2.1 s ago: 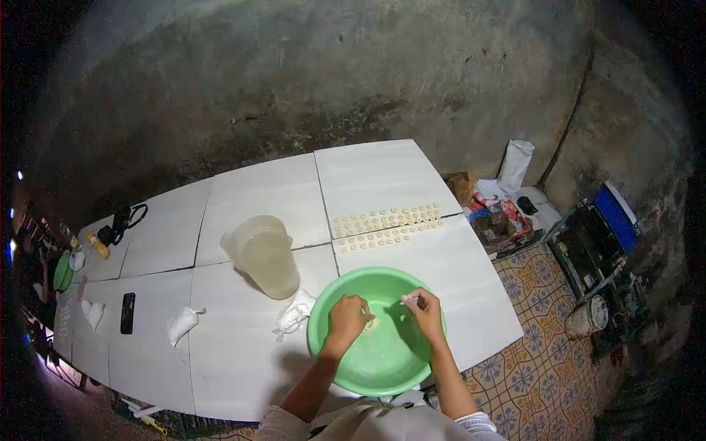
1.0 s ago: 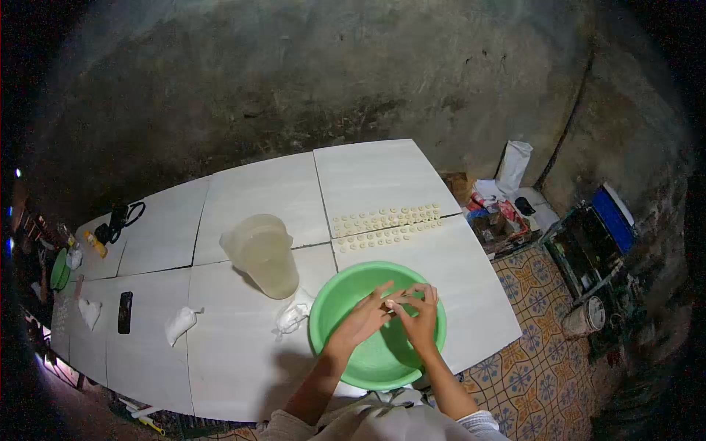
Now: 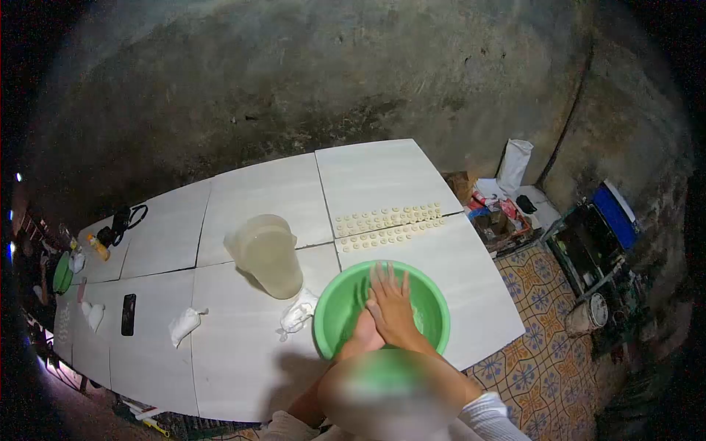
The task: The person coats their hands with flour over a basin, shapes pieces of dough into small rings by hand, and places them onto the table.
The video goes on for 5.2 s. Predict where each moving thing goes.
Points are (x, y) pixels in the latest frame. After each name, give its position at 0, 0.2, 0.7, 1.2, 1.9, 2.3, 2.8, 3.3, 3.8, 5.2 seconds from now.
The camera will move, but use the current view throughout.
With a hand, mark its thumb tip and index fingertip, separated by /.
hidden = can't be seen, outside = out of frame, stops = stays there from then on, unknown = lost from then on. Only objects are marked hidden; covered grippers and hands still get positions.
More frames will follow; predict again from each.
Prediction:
left hand: (361, 285)/(394, 276) (346, 275)/(381, 263) (377, 285)/(407, 276) (357, 294)/(383, 277) (369, 286)/(404, 281) (358, 282)/(399, 274) (362, 284)/(400, 278) (375, 283)/(396, 281) (365, 276)/(401, 270) (359, 274)/(399, 266)
right hand: (361, 309)/(367, 274) (355, 340)/(350, 302) (374, 310)/(385, 271) (358, 320)/(370, 278) (371, 320)/(375, 281) (370, 330)/(371, 292) (370, 328)/(376, 288) (404, 304)/(403, 276) (372, 340)/(371, 309) (374, 340)/(368, 315)

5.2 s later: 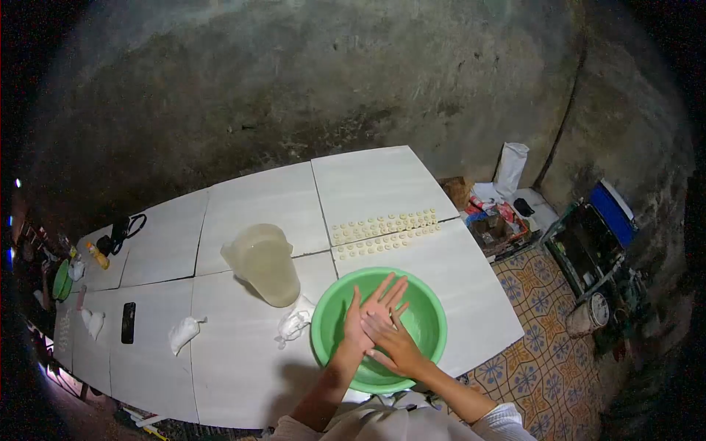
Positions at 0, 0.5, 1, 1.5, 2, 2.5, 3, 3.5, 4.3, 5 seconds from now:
right hand: (370, 346)/(364, 321) (376, 338)/(375, 312) (364, 341)/(360, 312) (366, 343)/(365, 310) (358, 336)/(360, 299) (360, 355)/(356, 314) (363, 360)/(354, 324) (375, 342)/(371, 309) (372, 341)/(371, 307) (376, 338)/(372, 317)

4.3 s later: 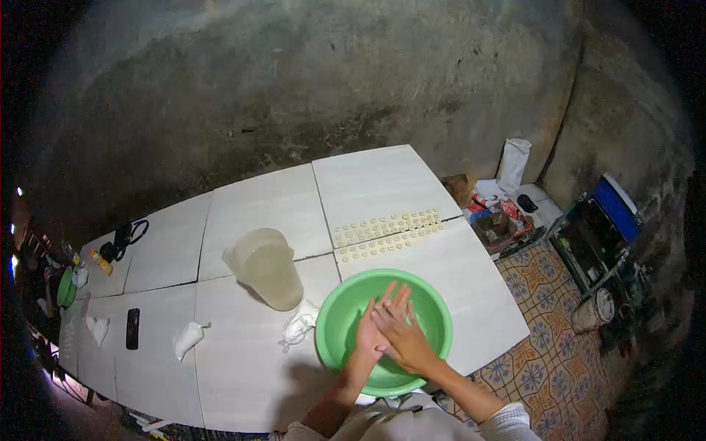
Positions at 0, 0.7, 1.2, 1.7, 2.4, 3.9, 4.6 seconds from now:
left hand: (371, 294)/(393, 281) (369, 292)/(390, 282) (363, 293)/(390, 281) (357, 291)/(393, 279) (357, 289)/(392, 277) (356, 290)/(390, 278) (366, 294)/(387, 284)
right hand: (376, 345)/(374, 311) (380, 342)/(375, 320) (373, 356)/(368, 335) (379, 345)/(377, 324) stops

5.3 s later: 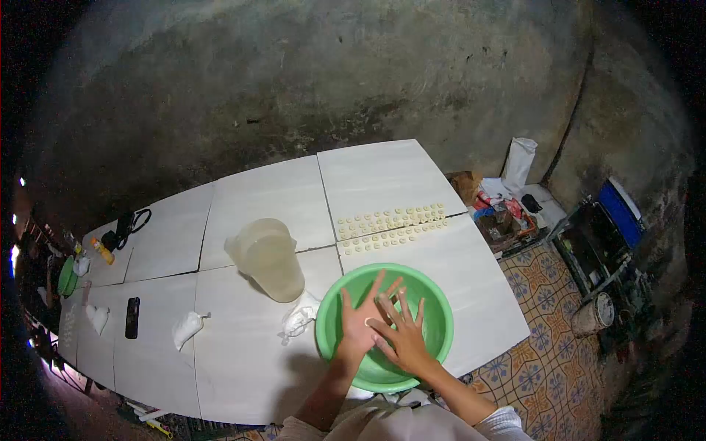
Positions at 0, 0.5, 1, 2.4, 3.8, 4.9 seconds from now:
small dough piece (ring): (367, 322) (376, 320) (377, 322) (394, 307) stops
left hand: (336, 283)/(386, 269) (336, 281)/(388, 266) (340, 284)/(394, 270) (387, 309)/(392, 303) stops
right hand: (373, 336)/(370, 324) (386, 332)/(375, 320) (389, 337)/(381, 324) (405, 300)/(399, 301) (400, 312)/(400, 301) (401, 314)/(402, 303)

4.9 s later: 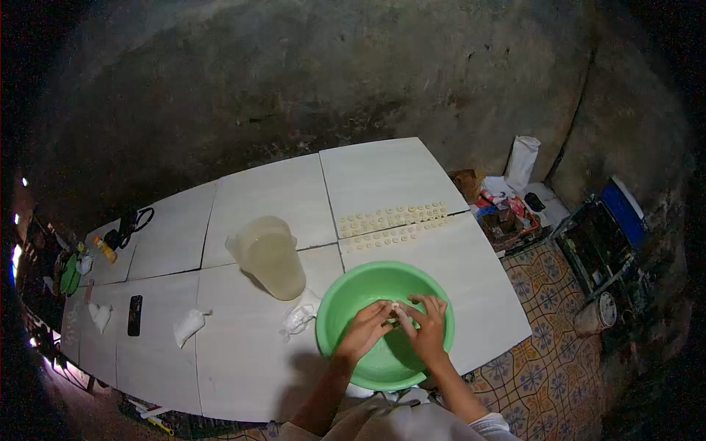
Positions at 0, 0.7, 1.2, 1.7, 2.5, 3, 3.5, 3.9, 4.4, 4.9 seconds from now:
small dough piece (ring): (395, 306) (396, 308) (398, 309) (398, 309) (398, 308) (401, 305) (427, 251) (425, 236) (428, 231) (421, 234)
strip of pale dough: (396, 324) (396, 324) (396, 324) (396, 324) (396, 324) (396, 324) (376, 301) (380, 299) (379, 299) (388, 304)
left hand: (386, 306)/(394, 301) (388, 308)/(395, 303) (390, 309)/(395, 305) (387, 308)/(395, 306) (388, 309)/(396, 306) (386, 307)/(390, 301) (377, 317)/(381, 316) (382, 317)/(383, 319) (382, 317)/(380, 320) (384, 308)/(381, 310)
right hand: (401, 312)/(402, 301) (400, 308)/(402, 301) (402, 307)/(401, 304) (402, 308)/(402, 303) (403, 308)/(405, 301) (403, 304)/(403, 300) (429, 249)/(428, 248) (425, 231)/(427, 232) (424, 230)/(428, 231) (429, 221)/(429, 218)

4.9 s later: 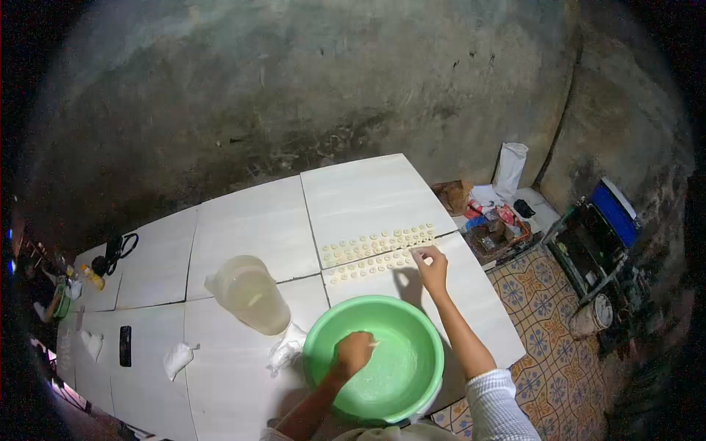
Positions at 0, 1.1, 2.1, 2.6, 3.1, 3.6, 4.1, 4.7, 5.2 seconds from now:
strip of pale dough: (373, 344) (368, 335) (370, 334) (370, 336) (374, 336) (372, 334) (374, 334) (365, 345) (361, 360)
left hand: (371, 341)/(368, 343) (370, 331)/(371, 329) (368, 328)/(368, 323) (372, 332)/(371, 328) (369, 325)/(376, 324) (370, 325)/(376, 323) (375, 330)/(378, 331) (371, 334)/(371, 332) (377, 331)/(379, 328)
right hand: (414, 251)/(414, 247) (379, 327)/(376, 320) (378, 328)/(375, 319) (379, 325)/(377, 319) (381, 321)/(376, 314) (378, 327)/(375, 320) (383, 316)/(381, 312) (387, 314)/(386, 314) (385, 313)/(380, 313)

